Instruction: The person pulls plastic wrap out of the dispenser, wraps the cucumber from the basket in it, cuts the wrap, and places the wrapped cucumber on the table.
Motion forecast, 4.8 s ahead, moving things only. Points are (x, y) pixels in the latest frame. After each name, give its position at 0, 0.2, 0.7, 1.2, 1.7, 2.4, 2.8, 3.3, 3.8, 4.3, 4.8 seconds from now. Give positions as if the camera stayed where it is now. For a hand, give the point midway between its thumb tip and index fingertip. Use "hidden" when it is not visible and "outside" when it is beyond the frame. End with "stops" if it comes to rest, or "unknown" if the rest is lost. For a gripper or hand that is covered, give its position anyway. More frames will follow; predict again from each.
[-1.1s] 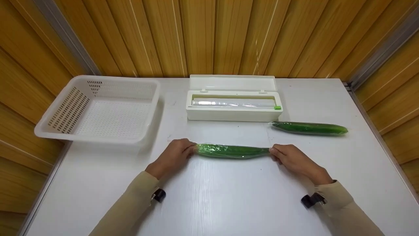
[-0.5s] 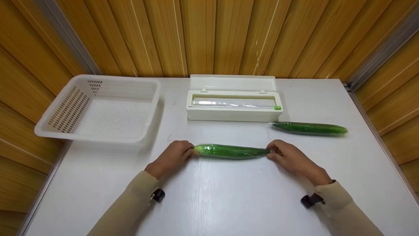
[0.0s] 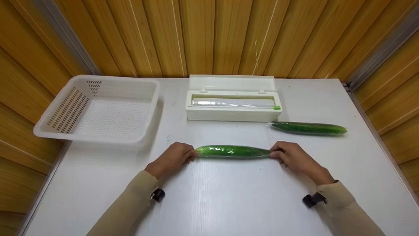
plastic-wrapped green cucumber: (232, 152) (233, 151) (235, 150) (233, 149) (239, 149) (257, 146) (269, 146) (283, 146) (294, 145) (302, 143) (309, 142)
left hand: (198, 159) (199, 159) (204, 154) (203, 152) (210, 154) (227, 152) (239, 149) (252, 149) (263, 147) (270, 144) (279, 146)
right hand: (274, 157) (275, 157) (275, 155) (274, 154) (280, 153) (297, 151) (308, 150) (322, 151) (334, 151) (341, 150) (348, 147)

